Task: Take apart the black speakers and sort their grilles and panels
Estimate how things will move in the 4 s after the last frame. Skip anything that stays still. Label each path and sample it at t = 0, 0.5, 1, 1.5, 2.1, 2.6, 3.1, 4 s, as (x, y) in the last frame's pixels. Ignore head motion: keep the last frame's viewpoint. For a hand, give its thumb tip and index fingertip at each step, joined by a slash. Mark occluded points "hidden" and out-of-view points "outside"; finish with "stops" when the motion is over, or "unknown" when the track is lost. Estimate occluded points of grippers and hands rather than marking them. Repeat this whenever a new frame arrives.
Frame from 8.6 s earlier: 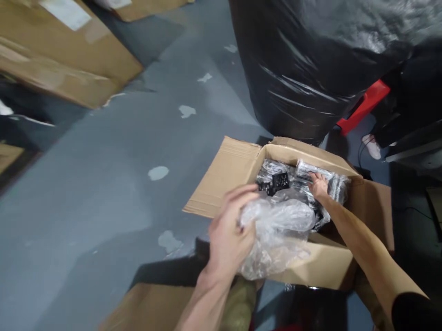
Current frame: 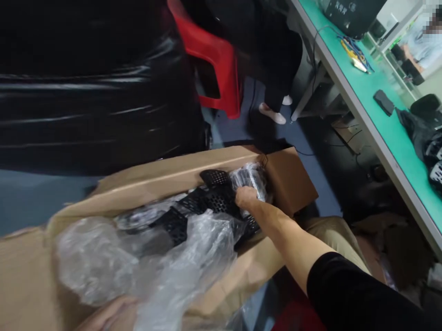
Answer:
clear plastic bag: (247, 181) (237, 224) outside (187, 314) (227, 275) hidden hidden outside
right hand: (234, 196)/(236, 194) (227, 211)/(234, 217) outside/(183, 265) outside (205, 241)/(210, 243) unknown

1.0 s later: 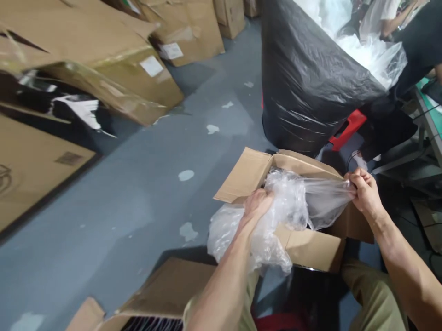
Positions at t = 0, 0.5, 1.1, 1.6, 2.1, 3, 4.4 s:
bunch of clear plastic bags: (259, 225) (240, 223) (239, 216) (233, 222) (238, 222) (239, 226) (271, 219)
clear plastic bag: (326, 200) (304, 215) (303, 225) (303, 171) (306, 195) (297, 208) hidden
left hand: (268, 193)/(271, 201) (241, 191)/(238, 191) (236, 187)/(238, 182) (229, 184)/(233, 182) (242, 177)/(234, 179) (249, 181)/(248, 189) (289, 197)/(283, 197)
right hand: (346, 172)/(357, 181) (297, 244)/(298, 242) (305, 199)/(305, 202) (332, 157)/(335, 162) (327, 159)/(333, 167) (296, 247)/(289, 237) unknown

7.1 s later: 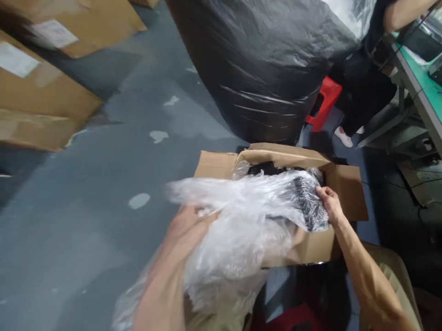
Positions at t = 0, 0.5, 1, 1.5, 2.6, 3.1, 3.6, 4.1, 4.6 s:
bunch of clear plastic bags: (221, 244) (215, 262) (224, 269) hidden (224, 269) (203, 271) (185, 272) (186, 277) (186, 279)
clear plastic bag: (300, 198) (284, 184) (289, 198) hidden hidden hidden hidden hidden hidden
clear plastic bag: hidden hidden hidden (320, 183) (299, 193) (283, 204) (302, 198) (311, 197) (317, 204)
left hand: (218, 210)/(211, 205) (229, 207)/(222, 222) unknown
right hand: (314, 187)/(318, 195) (301, 185)/(315, 188) (230, 301)/(235, 297) (319, 183)/(321, 188) (277, 211)/(282, 215) (294, 192)/(291, 204) (326, 169)/(328, 176) (332, 193)/(330, 194) (339, 197)/(346, 194)

